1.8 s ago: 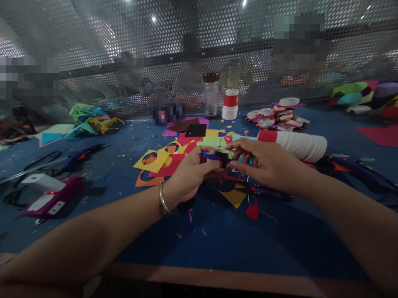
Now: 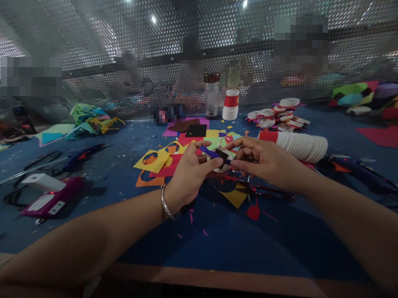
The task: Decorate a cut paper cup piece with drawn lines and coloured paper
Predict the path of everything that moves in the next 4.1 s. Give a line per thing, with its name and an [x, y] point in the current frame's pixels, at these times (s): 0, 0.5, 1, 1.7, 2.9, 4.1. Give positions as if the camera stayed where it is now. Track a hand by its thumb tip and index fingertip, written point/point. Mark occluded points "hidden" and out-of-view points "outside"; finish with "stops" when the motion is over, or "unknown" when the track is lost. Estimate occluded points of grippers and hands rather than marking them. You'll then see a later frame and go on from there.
white paper cup base with black square and blue strip: [221, 157] [222, 154] [222, 154] [223, 156] [224, 168] [227, 200]
left hand: [226, 159]/[210, 144] [220, 152]/[210, 144] [220, 154]/[210, 143] [219, 156]/[211, 145] [228, 158]/[217, 145] [196, 140]/[198, 144]
right hand: [229, 164]/[225, 154] [231, 161]/[227, 150] [231, 161]/[227, 150] [229, 158]/[227, 152] [229, 168]/[228, 166] [239, 160]/[243, 164]

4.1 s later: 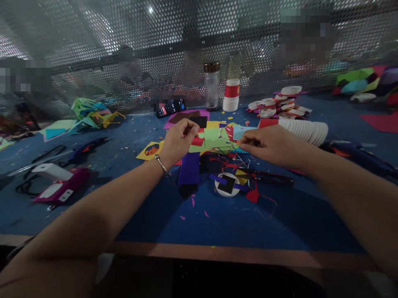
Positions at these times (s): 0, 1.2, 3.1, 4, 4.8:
red paper square: hidden hidden hidden [227, 128] [238, 124]
light green paper sheet: [216, 138] [218, 138] [212, 149] stops
left hand: [196, 128]/[198, 132] [211, 142]/[209, 145] [184, 130]/[179, 132] [215, 123]/[213, 125] [216, 180]/[224, 158]
right hand: [239, 147]/[243, 151] [241, 138]/[251, 145] [242, 140]/[249, 146] [235, 128]/[245, 138] [250, 121]/[252, 127]

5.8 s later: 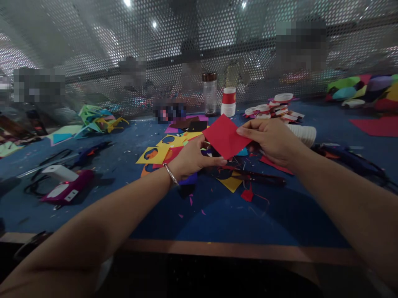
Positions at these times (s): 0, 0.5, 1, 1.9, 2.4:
white paper cup base with black square and blue strip: [208, 149] hidden hidden [221, 150] [221, 197]
red paper square: [226, 137] [223, 138] [224, 142] [232, 159] [232, 206]
left hand: [230, 163]/[224, 140] [225, 159]/[223, 145] [230, 153]/[225, 146] [213, 157]/[219, 151] [208, 213]/[219, 208]
right hand: [236, 132]/[239, 137] [232, 135]/[237, 140] [231, 137]/[235, 142] [237, 132]/[244, 140] [244, 137]/[248, 142]

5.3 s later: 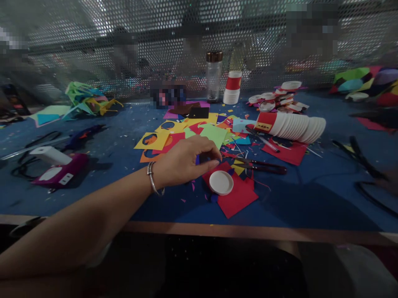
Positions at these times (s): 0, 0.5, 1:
left hand: [217, 162]/[218, 161] [223, 195]/[229, 163] [225, 198]/[228, 174]

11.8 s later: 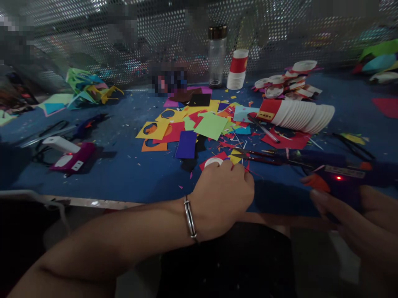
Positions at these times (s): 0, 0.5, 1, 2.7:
white paper cup base with black square and blue strip: [214, 164] [220, 167] [208, 172] [206, 170]
red paper square: [224, 166] [229, 174] [203, 180] [202, 184]
dark blue glue gun with orange trigger: [339, 173] [335, 174] [327, 176] [270, 174]
left hand: [245, 190]/[238, 187] [232, 198]/[231, 204] [177, 193]/[183, 200] [213, 183]/[208, 168]
right hand: [311, 193]/[330, 214] [308, 193]/[321, 212] [300, 192]/[308, 207] [266, 187]/[270, 204]

